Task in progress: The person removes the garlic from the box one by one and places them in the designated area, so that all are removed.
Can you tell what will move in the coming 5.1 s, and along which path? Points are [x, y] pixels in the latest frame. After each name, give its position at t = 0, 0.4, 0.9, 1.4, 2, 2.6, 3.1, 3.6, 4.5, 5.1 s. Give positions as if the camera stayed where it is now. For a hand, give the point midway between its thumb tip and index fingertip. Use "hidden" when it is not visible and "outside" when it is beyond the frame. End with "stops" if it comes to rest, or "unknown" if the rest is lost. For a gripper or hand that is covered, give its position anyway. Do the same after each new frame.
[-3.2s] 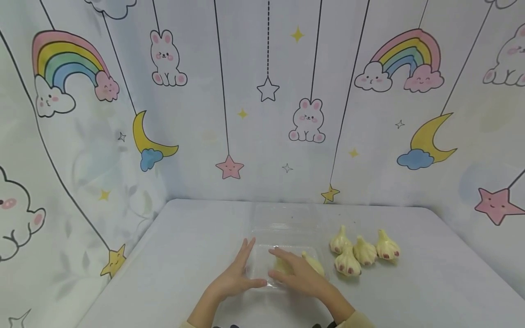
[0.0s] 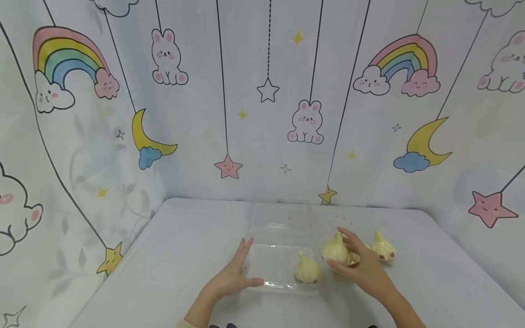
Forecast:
pale yellow garlic bulb: [336, 251] [347, 253] [360, 253] [371, 255] [372, 262] [370, 267] [368, 268] [369, 269] stops
right hand: [334, 246] [346, 247] [360, 247] [370, 249] [371, 257] [368, 263] [367, 265] [368, 263] [365, 248] [344, 248]

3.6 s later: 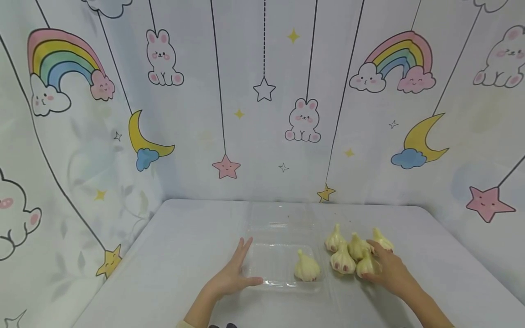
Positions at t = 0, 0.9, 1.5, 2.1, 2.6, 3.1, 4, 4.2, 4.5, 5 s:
pale yellow garlic bulb: [307, 267] [307, 267] [307, 267] [307, 267] [307, 267] [304, 264] [297, 264] [296, 263] [299, 259] [310, 249]
right hand: [367, 260] [363, 245] [343, 246] [322, 248] [305, 253] [296, 256] [290, 259] [291, 259] [295, 254] [306, 243]

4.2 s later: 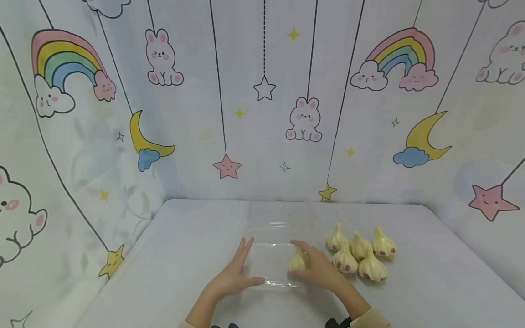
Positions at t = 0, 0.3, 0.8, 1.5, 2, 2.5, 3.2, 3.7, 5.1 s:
pale yellow garlic bulb: [298, 262] [300, 258] [312, 248] [338, 245] [363, 246] [386, 247] [398, 257] [397, 262] [395, 268]
right hand: [292, 258] [297, 253] [308, 242] [336, 238] [362, 238] [386, 240] [397, 251] [397, 258] [385, 240]

